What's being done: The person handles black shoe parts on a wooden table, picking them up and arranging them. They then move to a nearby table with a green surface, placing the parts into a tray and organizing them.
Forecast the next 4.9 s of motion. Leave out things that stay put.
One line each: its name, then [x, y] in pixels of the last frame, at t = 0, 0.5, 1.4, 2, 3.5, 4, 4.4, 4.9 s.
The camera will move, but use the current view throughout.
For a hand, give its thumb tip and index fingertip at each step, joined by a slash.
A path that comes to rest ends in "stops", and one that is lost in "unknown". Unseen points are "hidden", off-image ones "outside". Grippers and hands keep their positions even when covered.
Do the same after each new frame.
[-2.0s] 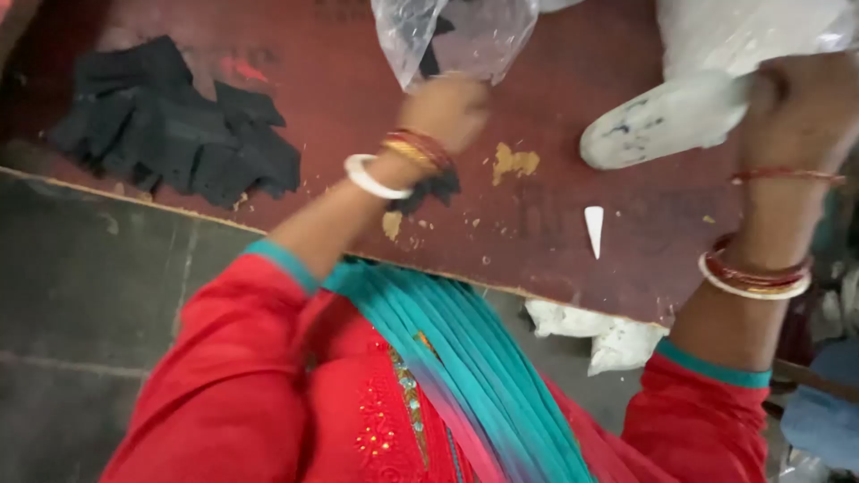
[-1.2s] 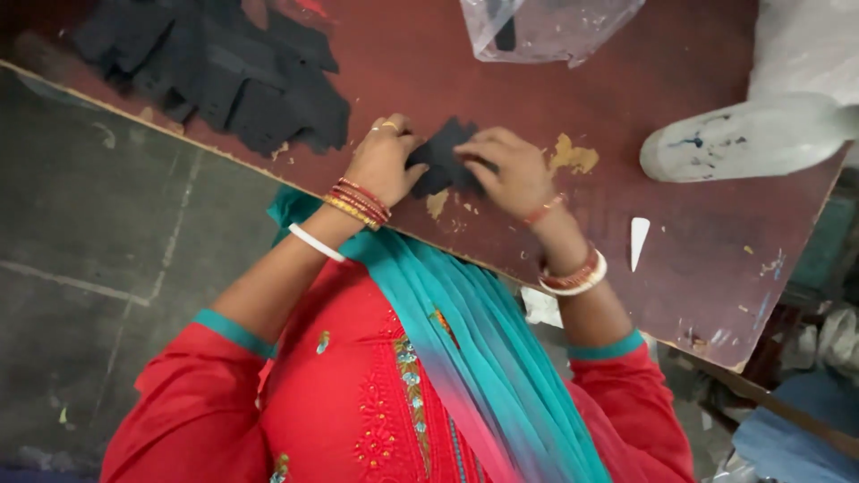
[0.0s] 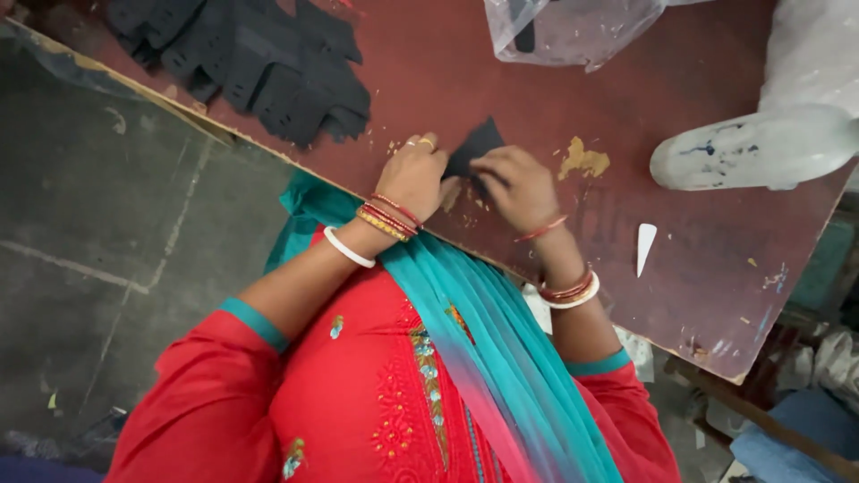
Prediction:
black shoe part: [475, 149] [481, 155] [481, 155] [444, 131] hidden hidden hidden hidden
black shoe part: [523, 27] [523, 27] [523, 27] [523, 27] [530, 73] [482, 161] [465, 155] [461, 155]
left hand: [456, 183]/[439, 166] [448, 174]/[442, 155] [463, 183]/[456, 165] [408, 139]/[408, 135] [532, 83]/[543, 44] [510, 140]/[514, 118] [447, 177]/[440, 154] [444, 178]/[436, 157]
right hand: [484, 172]/[479, 161] [501, 188]/[495, 175] [494, 168]/[489, 155] [564, 177]/[567, 164] [589, 167]/[594, 153] [579, 164]/[585, 153] [496, 184]/[490, 170] [483, 188]/[476, 175]

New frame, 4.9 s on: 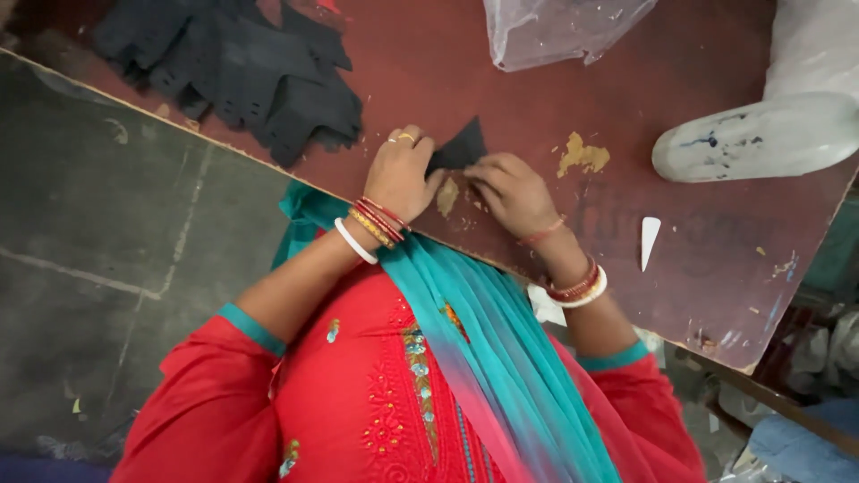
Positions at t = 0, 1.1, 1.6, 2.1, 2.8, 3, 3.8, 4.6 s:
stack of black shoe parts: hidden hidden hidden hidden [468, 189] [459, 194] [446, 206] [456, 201]
clear plastic bag: [561, 28] hidden hidden outside [551, 61] stops
right hand: [481, 182]/[473, 169] [558, 167]/[562, 155] [562, 167]/[568, 155] [573, 162]/[578, 150] [567, 154]/[570, 141] [558, 157]/[562, 145] [457, 206]/[448, 192] [501, 215]/[504, 202]

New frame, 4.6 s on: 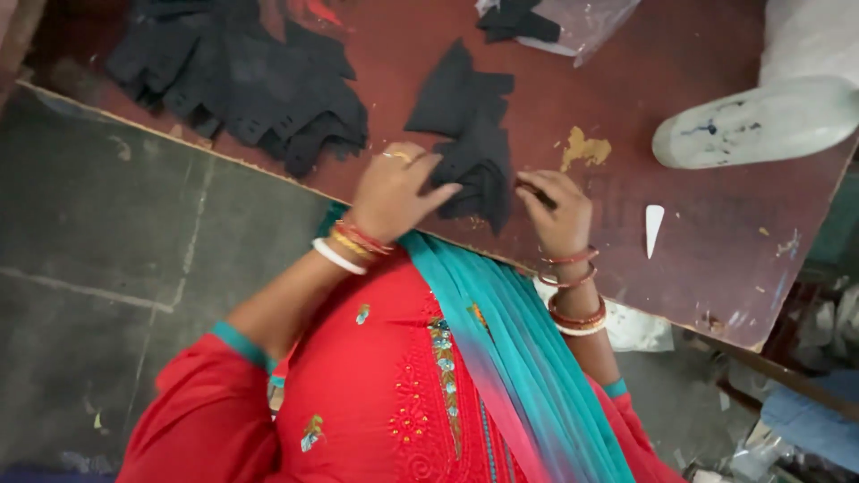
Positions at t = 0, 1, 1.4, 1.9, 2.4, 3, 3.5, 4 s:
left hand: [451, 186]/[435, 160] [455, 201]/[452, 170] [452, 202]/[452, 170] [434, 202]/[419, 169] [445, 205]/[443, 168] [446, 202]/[440, 171] [461, 186]/[444, 154] [457, 194]/[458, 164]
right hand: [522, 189]/[524, 175] [513, 196]/[512, 182] [496, 154]/[493, 142] [531, 172]/[530, 161] [458, 182]/[456, 169] [486, 196]/[480, 186] [503, 167]/[499, 153] [482, 177]/[476, 164]

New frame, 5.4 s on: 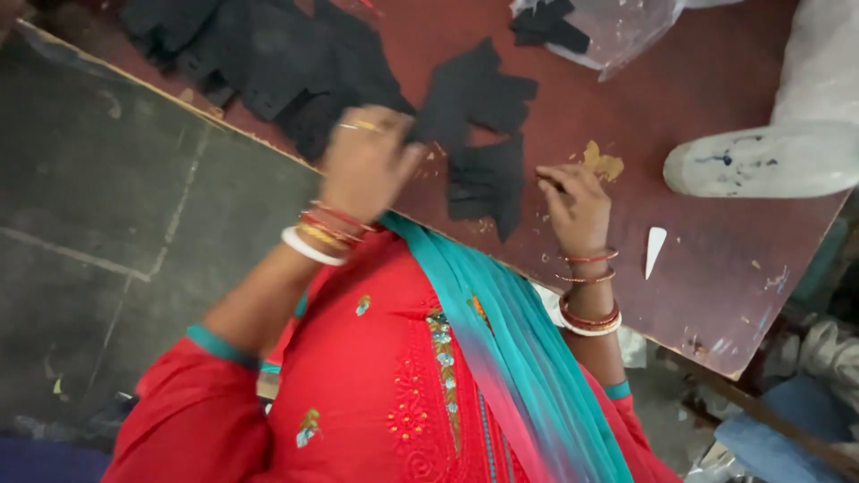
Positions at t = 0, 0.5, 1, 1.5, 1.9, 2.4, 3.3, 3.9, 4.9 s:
stack of black shoe parts: [487, 182] [483, 191] [484, 187] [486, 189] [481, 187] [483, 206] [483, 184] [491, 205] hidden
left hand: [419, 151]/[407, 120] [472, 173]/[472, 150] [440, 164]/[431, 133] [472, 180]/[471, 151] [469, 170]/[465, 149] [336, 119]/[303, 79] [460, 198]/[452, 173] [453, 188]/[431, 166] [299, 94]/[260, 53]
right hand: [545, 183]/[543, 170] [497, 159]/[494, 148] [526, 194]/[524, 180] [509, 186]/[509, 173] [501, 171]/[497, 159] [529, 198]/[527, 185] [500, 210]/[495, 198] [537, 201]/[537, 187] [557, 211]/[560, 200]

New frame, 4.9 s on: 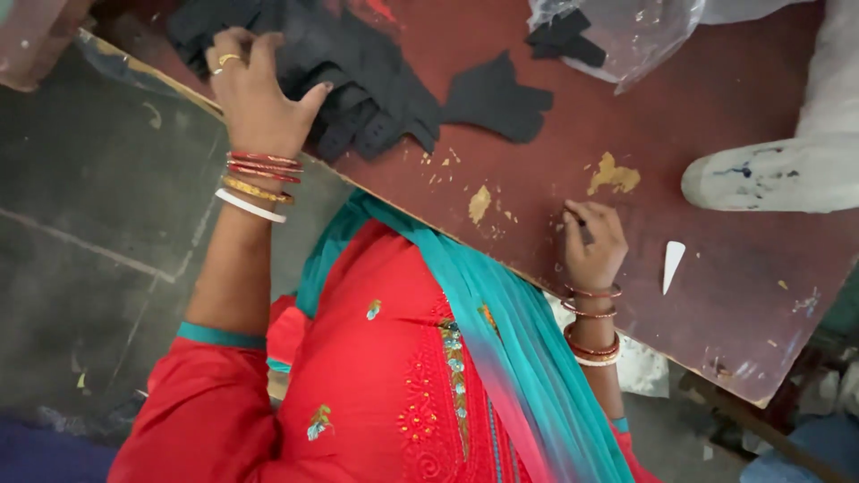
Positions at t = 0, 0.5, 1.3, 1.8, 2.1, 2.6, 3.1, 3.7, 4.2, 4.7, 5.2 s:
stack of black shoe parts: [495, 101] [480, 87] [518, 153] [528, 179] [515, 171] [518, 166] [514, 162] [477, 171] [477, 171] [486, 164] [485, 162]
left hand: [322, 89]/[288, 49] [545, 147]/[548, 91] [489, 203]/[507, 203] [495, 215]/[511, 190] [494, 208]/[508, 189] [512, 196]/[502, 172] [506, 191]/[504, 172] [503, 238]/[512, 214] [274, 46]/[244, 18] [466, 196]/[456, 169] [463, 193]/[461, 170]
right hand: [570, 213]/[573, 202] [586, 216]/[591, 204] [591, 214]/[597, 201] [556, 214]/[558, 201] [531, 196]/[529, 184] [548, 198]/[546, 186] [540, 209]/[536, 198] [602, 214]/[607, 205] [594, 227]/[598, 217] [550, 200]/[552, 187] [492, 198]/[485, 183]

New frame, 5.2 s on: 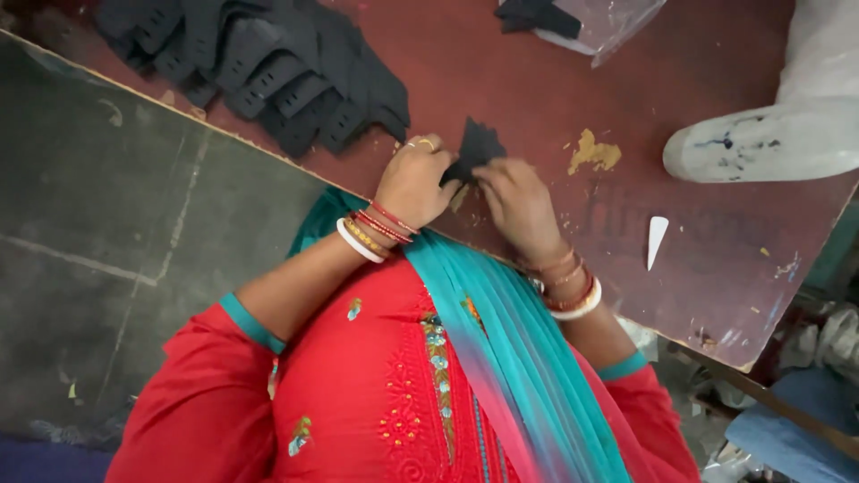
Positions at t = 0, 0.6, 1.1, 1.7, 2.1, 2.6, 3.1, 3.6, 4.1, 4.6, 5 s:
stack of black shoe parts: [475, 150] [479, 170] [465, 170] [486, 165] [469, 158] [482, 161] [288, 42] hidden hidden hidden hidden
small bunch of black shoe parts: [537, 16] [537, 16] [537, 16] [537, 16] [537, 16] [537, 16] [537, 16] [551, 40] [483, 142] [503, 166] [508, 167]
left hand: [455, 182]/[451, 160] [295, 72]/[238, 17] [450, 184]/[437, 170] [341, 111]/[316, 83] [468, 194]/[446, 171] [461, 187]/[448, 166] [324, 52]/[300, 28] [565, 89]/[564, 40] [480, 158]/[459, 115] [495, 191]/[476, 170] [498, 204]/[483, 165]
right hand: [485, 185]/[477, 171] [536, 193]/[535, 181] [478, 162]/[472, 149] [538, 198]/[535, 183] [488, 169]/[485, 155] [513, 188]/[510, 177] [565, 169]/[570, 157] [575, 171]/[579, 158] [575, 166]/[580, 152] [570, 184]/[575, 172] [543, 191]/[542, 174]

